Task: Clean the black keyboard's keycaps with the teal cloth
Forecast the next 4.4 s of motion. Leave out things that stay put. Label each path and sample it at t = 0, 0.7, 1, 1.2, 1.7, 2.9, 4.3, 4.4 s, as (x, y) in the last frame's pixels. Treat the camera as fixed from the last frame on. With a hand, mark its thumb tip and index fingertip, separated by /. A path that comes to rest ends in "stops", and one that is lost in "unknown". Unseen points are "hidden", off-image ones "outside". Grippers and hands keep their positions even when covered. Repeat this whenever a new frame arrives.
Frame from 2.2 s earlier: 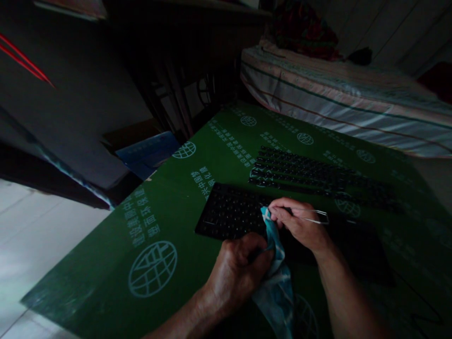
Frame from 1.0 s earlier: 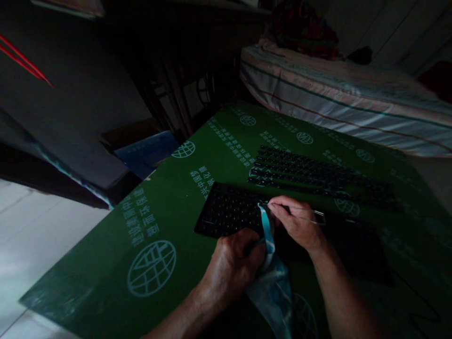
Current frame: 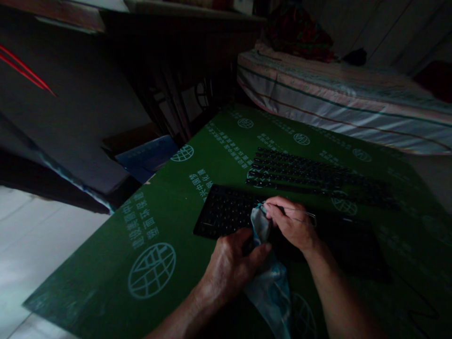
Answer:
teal patterned cloth: (270, 278) (270, 277) (271, 277) (272, 280) (274, 283) (273, 281) (289, 309) (287, 312)
wire keycap puller: (290, 211) (289, 210) (290, 210) (292, 211) (299, 208) (316, 203) (368, 242) (354, 240)
left hand: (266, 246)/(255, 253) (260, 245)/(250, 258) (260, 247)/(250, 259) (263, 255)/(255, 267) (262, 256)/(258, 266) (256, 245)/(265, 228) (270, 236)/(267, 242) (264, 238)/(268, 229)
right hand: (269, 206)/(264, 211) (268, 205)/(264, 210) (269, 206)/(265, 211) (270, 209)/(268, 215) (277, 206)/(274, 212) (295, 196)/(287, 200) (320, 247)/(330, 243) (313, 253)/(322, 244)

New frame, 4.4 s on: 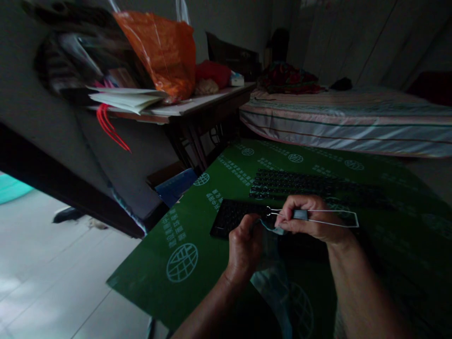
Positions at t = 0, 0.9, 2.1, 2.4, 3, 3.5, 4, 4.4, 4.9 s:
teal patterned cloth: (271, 271) (268, 264) (268, 262) (272, 263) (272, 266) (272, 261) (271, 264) stops
wire keycap puller: (306, 216) (306, 202) (288, 226) (283, 234) (279, 237) (292, 230) (287, 226) (280, 238) (292, 228)
left hand: (258, 228)/(261, 223) (263, 230)/(261, 219) (256, 226)/(265, 220) (263, 231)/(269, 227) (266, 235)/(270, 233) (261, 233)/(271, 233) (261, 232)/(269, 230) (261, 230)/(269, 229) (267, 231)/(266, 230)
right hand: (281, 226)/(289, 222) (287, 201)/(285, 204) (276, 222)/(271, 224) (271, 229)/(265, 229) (271, 232)/(264, 229) (280, 225)/(274, 224) (276, 222)/(270, 223) (271, 232)/(264, 229) (280, 221)/(274, 222)

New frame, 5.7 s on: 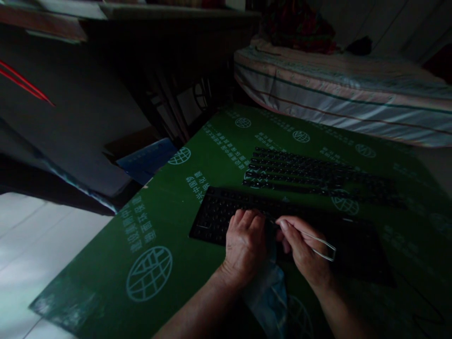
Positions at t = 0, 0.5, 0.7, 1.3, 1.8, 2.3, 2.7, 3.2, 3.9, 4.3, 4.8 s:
teal patterned cloth: (269, 288) (274, 293) (274, 293) (272, 295) stops
wire keycap puller: (299, 235) (297, 239) (296, 241) (285, 251) (285, 245) (286, 247) (286, 243) (286, 246) (286, 250) (287, 249) (285, 245)
left hand: (259, 222)/(266, 225) (266, 232)/(267, 230) (266, 236)/(268, 232) (265, 241)/(269, 233) (265, 235)/(268, 228) (261, 240)/(266, 232) (265, 242)/(268, 230) (259, 237)/(268, 233) (258, 239)/(269, 236) stops
right hand: (283, 224)/(274, 224) (281, 228)/(272, 227) (278, 231)/(269, 229) (272, 238)/(264, 235) (271, 234)/(263, 231) (271, 235)/(263, 234) (273, 232)/(265, 231) (271, 234)/(264, 231) stops

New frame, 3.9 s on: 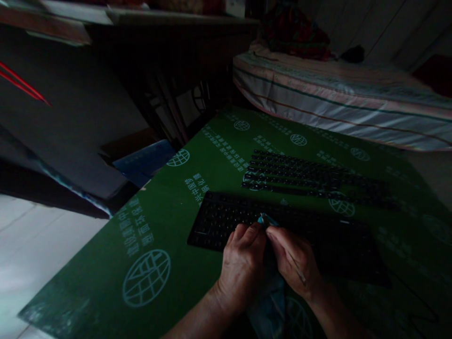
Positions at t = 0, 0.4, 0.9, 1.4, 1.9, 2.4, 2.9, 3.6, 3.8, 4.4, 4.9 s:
wire keycap puller: (285, 251) (286, 250) (284, 246) (295, 255) (304, 242) (305, 244) (291, 255) (295, 251) (294, 247) (296, 246) (299, 250)
left hand: (258, 241)/(268, 238) (258, 240)/(268, 237) (259, 239)/(266, 238) (266, 246)/(277, 244) (263, 246)/(274, 243) (263, 245)/(276, 241) (264, 242)/(277, 239) (265, 239)/(275, 237) (264, 237)/(275, 238) (266, 240)/(275, 241) (267, 241)/(275, 245)
right hand: (273, 237)/(263, 236) (272, 238)/(263, 236) (272, 237)/(263, 233) (280, 242)/(271, 247) (289, 234)/(279, 234) (288, 233)/(278, 233) (279, 240)/(270, 238) (279, 237)/(270, 234) (280, 234)/(271, 232) (282, 234)/(274, 233) (282, 236)/(273, 235)

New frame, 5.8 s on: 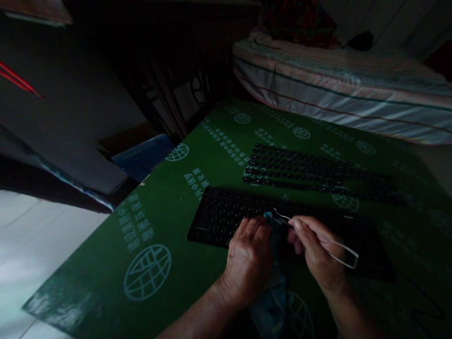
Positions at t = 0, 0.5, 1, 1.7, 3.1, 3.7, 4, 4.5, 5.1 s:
wire keycap puller: (314, 236) (306, 237) (305, 237) (302, 237) (304, 237) (303, 249) (302, 251) (294, 251) (294, 250)
left hand: (263, 234)/(273, 233) (265, 235)/(276, 234) (267, 237)/(277, 236) (273, 233)/(278, 226) (268, 235)/(276, 232) (270, 237)/(279, 235) (273, 236)/(281, 233) (274, 233)/(281, 234) (272, 231)/(280, 231)
right hand: (298, 224)/(290, 224) (288, 226)/(278, 228) (291, 227)/(281, 226) (286, 226)/(276, 224) (288, 224)/(277, 224) (286, 234)/(277, 234) (287, 233)/(278, 231) (285, 234)/(275, 228) (286, 232)/(275, 233)

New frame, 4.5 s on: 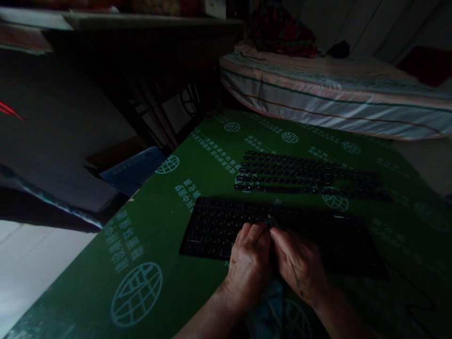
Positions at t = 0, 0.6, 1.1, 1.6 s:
wire keycap puller: (287, 258) (288, 257) (286, 256) (284, 246)
left hand: (267, 241)/(274, 241) (266, 239)/(273, 238) (264, 239)/(273, 238) (262, 237)/(271, 232)

